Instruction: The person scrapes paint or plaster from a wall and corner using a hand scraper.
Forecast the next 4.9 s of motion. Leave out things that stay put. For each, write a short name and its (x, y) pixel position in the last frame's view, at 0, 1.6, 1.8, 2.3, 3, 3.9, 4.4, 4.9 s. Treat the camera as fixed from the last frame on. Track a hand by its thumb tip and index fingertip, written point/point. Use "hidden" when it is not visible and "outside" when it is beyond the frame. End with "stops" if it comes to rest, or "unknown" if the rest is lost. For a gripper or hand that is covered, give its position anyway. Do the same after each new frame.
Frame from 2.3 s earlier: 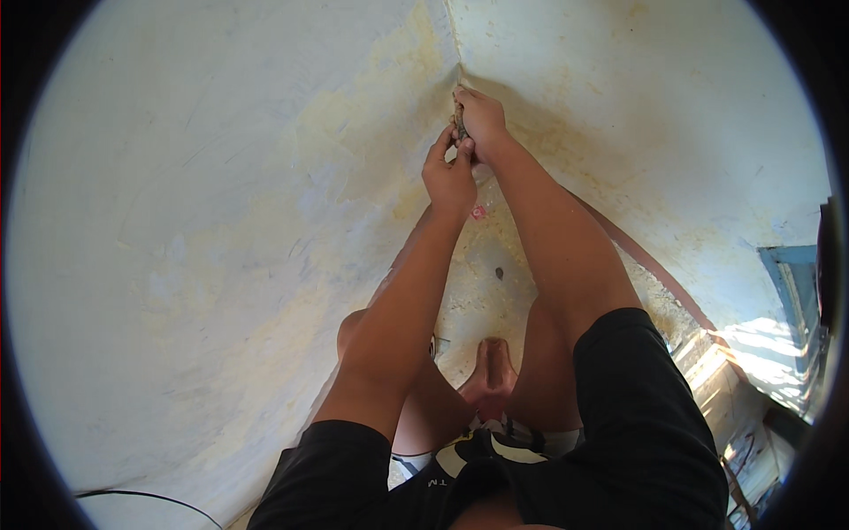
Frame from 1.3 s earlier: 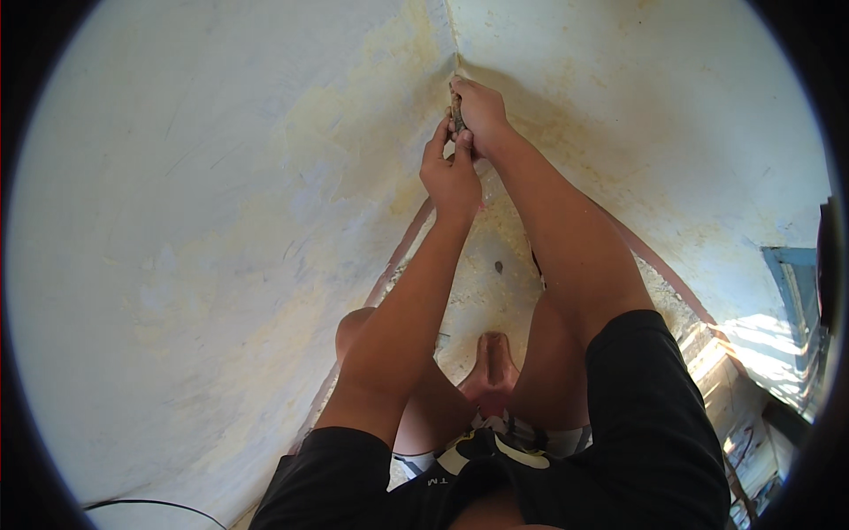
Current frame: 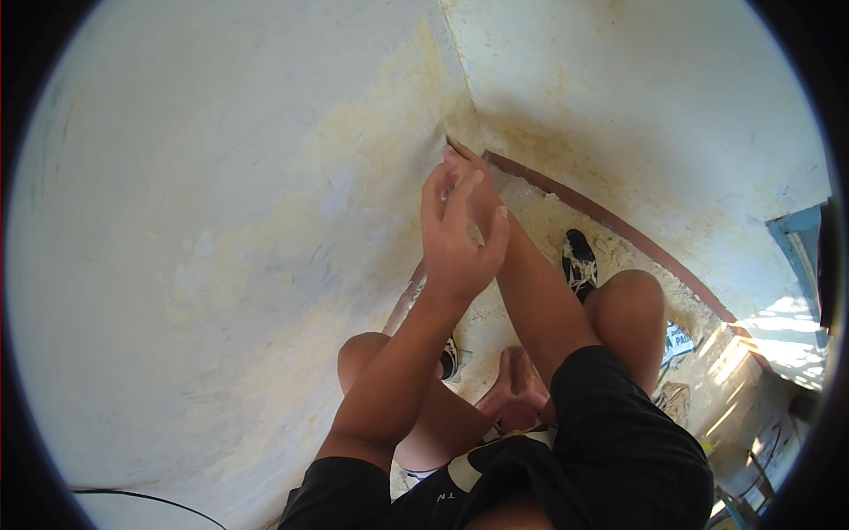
metal hand scraper with orange and black handle: (452, 148) (448, 158) (440, 164) (453, 147) (442, 154) (442, 173) (440, 171) (447, 171)
left hand: (494, 210)/(478, 175) (519, 235)/(521, 210) (516, 234)/(519, 209) (526, 234)/(530, 210) (520, 234)/(524, 211) (525, 240)/(526, 217) (523, 236)/(525, 214) (528, 241)/(530, 217)
right hand: (449, 144)/(443, 151) (448, 127)/(442, 131) (443, 129)/(438, 130) (451, 118)/(446, 116) (443, 122)/(437, 125) (443, 139)/(441, 136) (443, 135)/(435, 139) (447, 136)/(441, 146)

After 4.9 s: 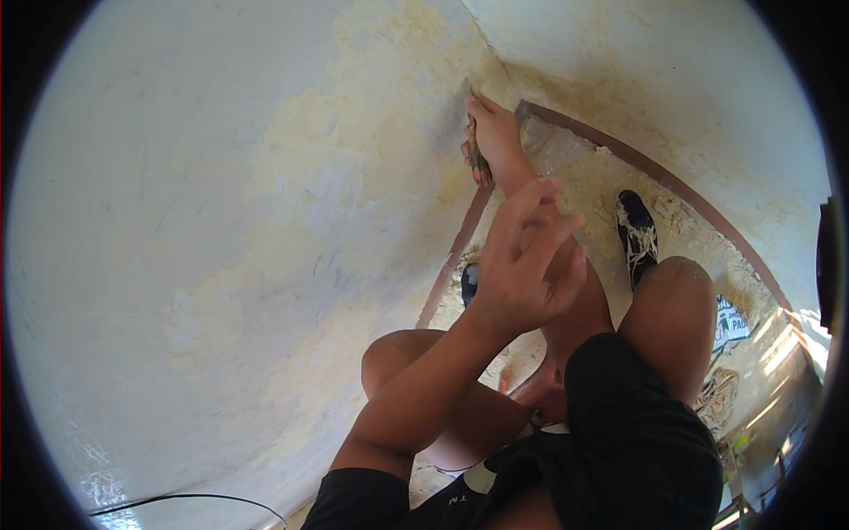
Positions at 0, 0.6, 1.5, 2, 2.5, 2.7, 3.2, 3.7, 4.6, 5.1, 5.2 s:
metal hand scraper with orange and black handle: (474, 135) (473, 126) (491, 98) (491, 92) (479, 88) (478, 90) (483, 92) (492, 97) (488, 125) (487, 127) (492, 116)
left hand: (571, 242)/(574, 213) (570, 243)/(573, 215) (555, 242)/(559, 216) stops
right hand: (468, 93)/(463, 106) (468, 92)/(460, 99) (481, 70)/(476, 76) (480, 68)/(474, 74) (472, 53)/(465, 53) (471, 52)/(464, 55) (477, 59)/(470, 64) (484, 68)/(478, 72) (483, 84)/(478, 86) (482, 93)/(482, 90) (486, 90)/(486, 85)

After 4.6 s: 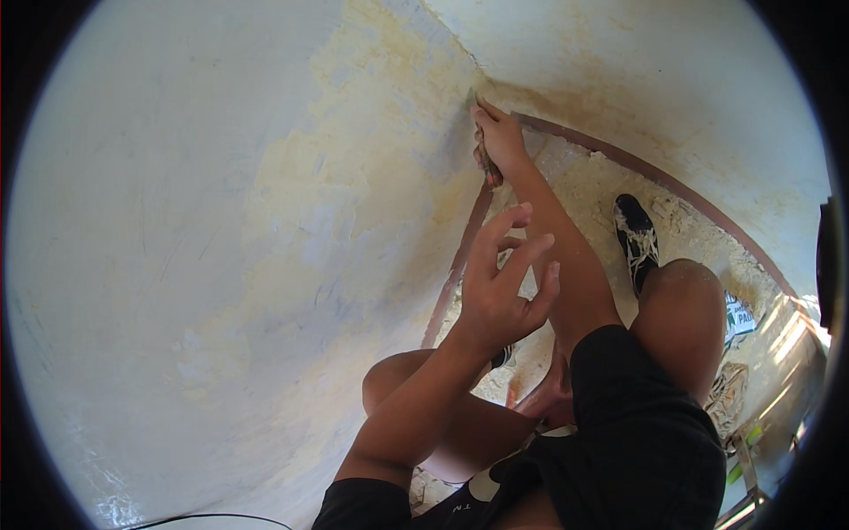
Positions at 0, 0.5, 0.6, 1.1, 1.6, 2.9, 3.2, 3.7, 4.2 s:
metal hand scraper with orange and black handle: (482, 140) (481, 143) (485, 131) (489, 134) (475, 158) (496, 149) (497, 138) (498, 141) (496, 128)
left hand: (547, 261)/(547, 235) (544, 261)/(545, 237) (547, 263)/(548, 238) (548, 264)/(549, 239) (546, 265)/(545, 238) (532, 268)/(532, 244) (529, 267)/(527, 240) (533, 267)/(533, 242) (524, 256)/(522, 232)
right hand: (474, 100)/(469, 102) (473, 109)/(474, 105) (478, 105)/(478, 100) (481, 107)/(481, 113) (467, 126)/(467, 120) (485, 121)/(483, 118) (492, 115)/(487, 119) (491, 119)/(491, 115) (490, 109)/(491, 104)

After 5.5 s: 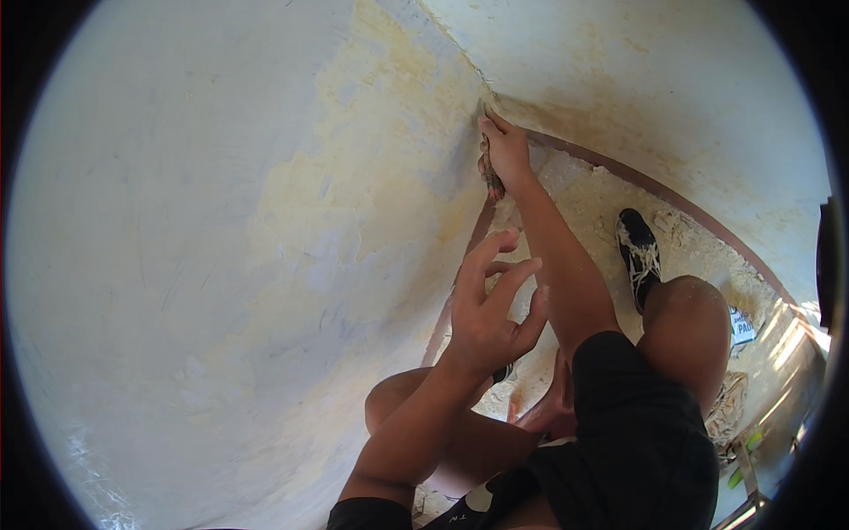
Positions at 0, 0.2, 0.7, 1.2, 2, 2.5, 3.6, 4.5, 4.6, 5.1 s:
metal hand scraper with orange and black handle: (486, 150) (487, 141) (489, 135) (475, 122) (526, 175) (504, 97) (520, 133) (495, 69) (503, 86) (509, 86)
left hand: (537, 281)/(536, 256) (539, 283)/(539, 258) (535, 282)/(537, 256) (530, 279)/(531, 252) (530, 261)/(528, 238) (487, 271)/(473, 249) (491, 260)/(479, 238) (493, 264)/(481, 242) (501, 270)/(491, 247) (497, 264)/(488, 239)
right hand: (484, 110)/(481, 107) (484, 103)/(478, 104) (485, 103)/(480, 111) (473, 87)/(465, 94) (517, 144)/(513, 147) (486, 86)/(491, 103) (506, 130)/(509, 140) (482, 71)/(482, 60) (497, 89)/(498, 75) (503, 95)/(505, 80)

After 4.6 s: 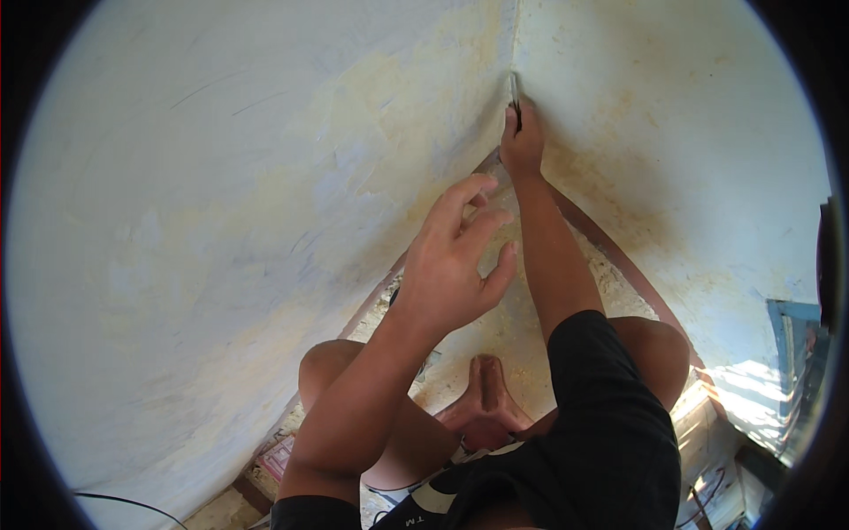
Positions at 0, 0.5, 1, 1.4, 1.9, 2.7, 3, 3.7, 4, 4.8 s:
metal hand scraper with orange and black handle: (516, 111) (518, 114) (515, 120) (507, 142) (484, 187) (483, 171) stops
right hand: (511, 111)/(515, 101) (511, 118)/(517, 108) (508, 127)/(514, 119) (504, 148)/(510, 140) (493, 170)/(491, 160) (489, 148)/(482, 145) (488, 145)/(478, 149) (492, 140)/(484, 138) (492, 138)/(485, 135) (489, 145)/(478, 145)

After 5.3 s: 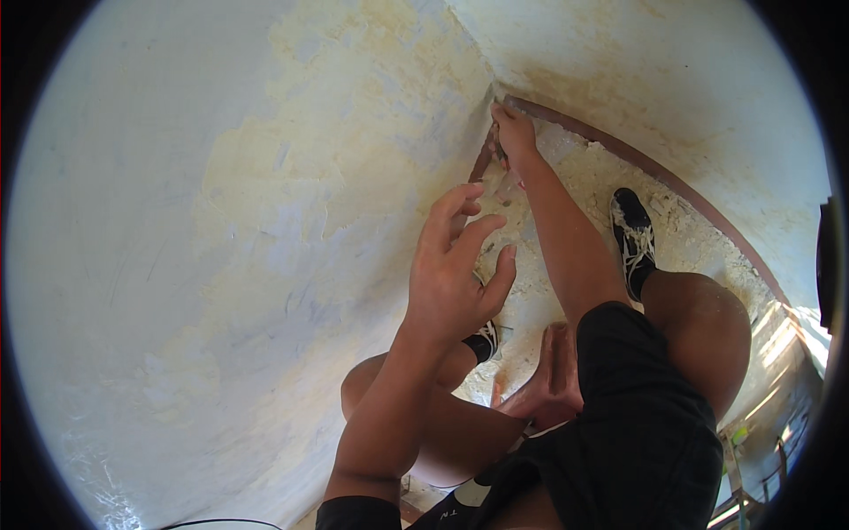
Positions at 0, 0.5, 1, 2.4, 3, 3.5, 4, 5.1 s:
metal hand scraper with orange and black handle: (497, 131) (500, 135) (492, 121) (486, 130) (506, 110) (576, 233) (566, 395) (534, 345)
left hand: (504, 250)/(503, 224) (506, 249)/(505, 223) (493, 245)/(491, 219) (499, 249)/(499, 224) (496, 259)/(490, 235) (439, 277)/(419, 247) (479, 309)/(463, 294) (463, 297)/(444, 255)
right hand: (495, 103)/(489, 117) (498, 109)/(491, 113) (487, 92)/(480, 94) (487, 93)/(482, 94) (504, 83)/(498, 101) (581, 258)/(575, 238) (559, 411)/(558, 390) (525, 358)/(529, 331)

